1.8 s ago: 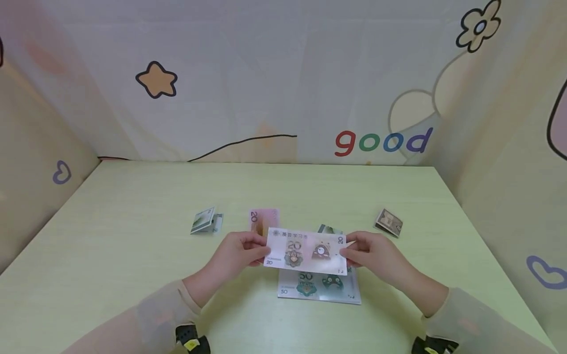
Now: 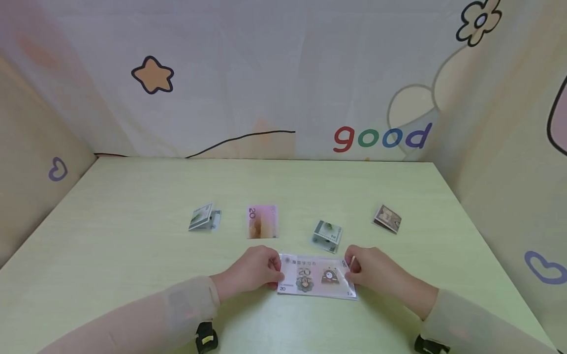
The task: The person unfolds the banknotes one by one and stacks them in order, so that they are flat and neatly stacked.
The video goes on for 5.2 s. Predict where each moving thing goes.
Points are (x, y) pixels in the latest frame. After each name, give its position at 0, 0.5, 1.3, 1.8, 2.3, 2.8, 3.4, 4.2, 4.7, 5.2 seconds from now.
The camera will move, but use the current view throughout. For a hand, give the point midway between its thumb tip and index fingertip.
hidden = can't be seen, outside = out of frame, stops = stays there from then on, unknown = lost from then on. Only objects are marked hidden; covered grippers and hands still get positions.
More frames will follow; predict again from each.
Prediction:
pink 20 banknote: (262, 221) (262, 221) (262, 221) (262, 221) (262, 221) (264, 221) (263, 208) (296, 247) (302, 248) (303, 250)
left hand: (285, 270) (283, 269) (297, 280) (298, 279) (252, 217) (257, 226) (252, 213) (291, 246) (290, 245) (273, 233)
right hand: (344, 267) (341, 265) (336, 275) (324, 295) (324, 295) (323, 294) (322, 289) (322, 244) (329, 245) (337, 246)

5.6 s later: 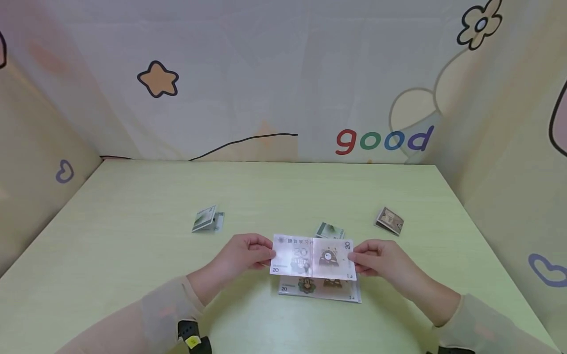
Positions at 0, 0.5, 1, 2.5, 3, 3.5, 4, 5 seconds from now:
pink 20 banknote: (313, 258) (319, 272) (319, 279) stops
left hand: (279, 246) (281, 259) (286, 266) (299, 281) (305, 296) (288, 274) (229, 216) (202, 207)
right hand: (347, 252) (351, 266) (349, 273) (348, 273) (326, 299) (325, 304) (326, 304) (322, 301)

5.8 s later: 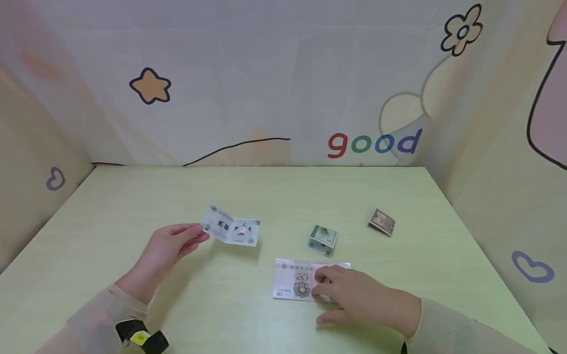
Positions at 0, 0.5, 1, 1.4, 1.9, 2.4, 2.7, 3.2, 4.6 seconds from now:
green 2 banknote: (231, 228) (245, 230) (266, 235) (282, 243) (289, 252) (297, 258) (302, 261) (309, 270) (315, 283)
left hand: (211, 222) (224, 226) (244, 233) (257, 239) (266, 248) (268, 246) (272, 250) (279, 260) (300, 306)
right hand: (315, 299) (315, 281) (316, 255) (316, 245) (322, 246) (329, 248) (333, 252) (338, 257) (340, 268)

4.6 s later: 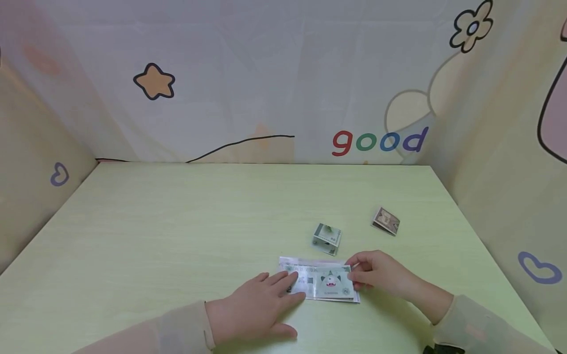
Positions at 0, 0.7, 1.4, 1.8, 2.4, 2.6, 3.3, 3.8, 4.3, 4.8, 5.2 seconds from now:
green 2 banknote: (327, 238) (327, 238) (327, 238) (330, 239) (317, 235) (313, 229) (293, 245) (297, 250) (308, 258) (314, 258) (320, 262)
left hand: (304, 304) (303, 303) (312, 248) (321, 234) (306, 224) (297, 218) (275, 239) (279, 245) (285, 248) (284, 245) (289, 253)
right hand: (344, 266) (338, 286) (331, 290) (329, 290) (321, 308) (321, 308) (321, 307) (321, 271) (332, 249) (342, 251) (348, 254)

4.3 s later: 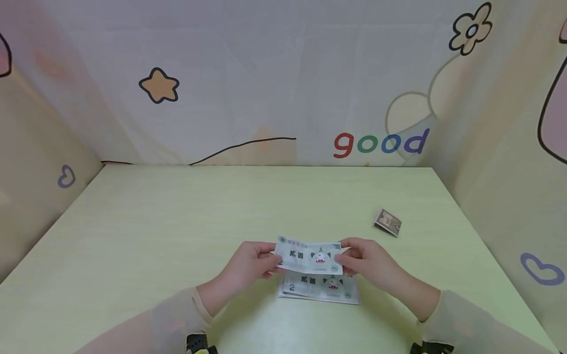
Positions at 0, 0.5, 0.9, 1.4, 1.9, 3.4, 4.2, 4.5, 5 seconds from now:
green 2 banknote: (308, 257) (314, 257) (320, 262) (320, 271) (320, 280) (319, 285) stops
brown banknote: (387, 222) (387, 222) (387, 222) (387, 222) (387, 222) (387, 222) (387, 222) (386, 221) (373, 213)
left hand: (286, 248) (286, 245) (290, 253) (290, 264) (291, 272) (292, 297) (294, 305) stops
right hand: (333, 249) (343, 251) (349, 255) (349, 268) (349, 275) (348, 276) (385, 218) (383, 221) (374, 207)

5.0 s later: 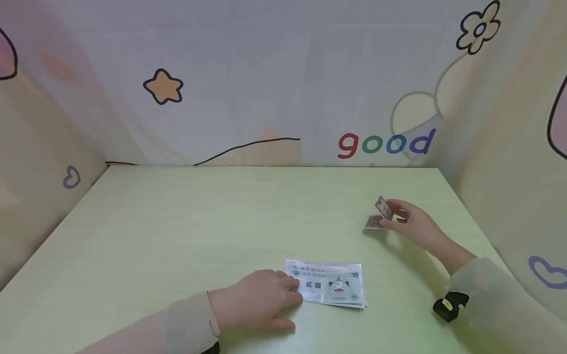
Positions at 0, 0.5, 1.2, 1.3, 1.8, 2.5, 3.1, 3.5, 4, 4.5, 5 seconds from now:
brown banknote: (379, 214) (366, 223) (340, 252) (338, 255) (330, 260) (325, 258) (326, 260) (328, 266) (329, 277) (326, 285) (326, 286)
left hand: (298, 304) (301, 299) (315, 230) (318, 231) (308, 241) (299, 245) (302, 246) (305, 267) (308, 275) (307, 282) (299, 286)
right hand: (379, 208) (363, 208) (337, 234) (333, 237) (335, 242) (347, 251) (349, 250) (347, 253) (349, 264) (345, 273) (345, 279)

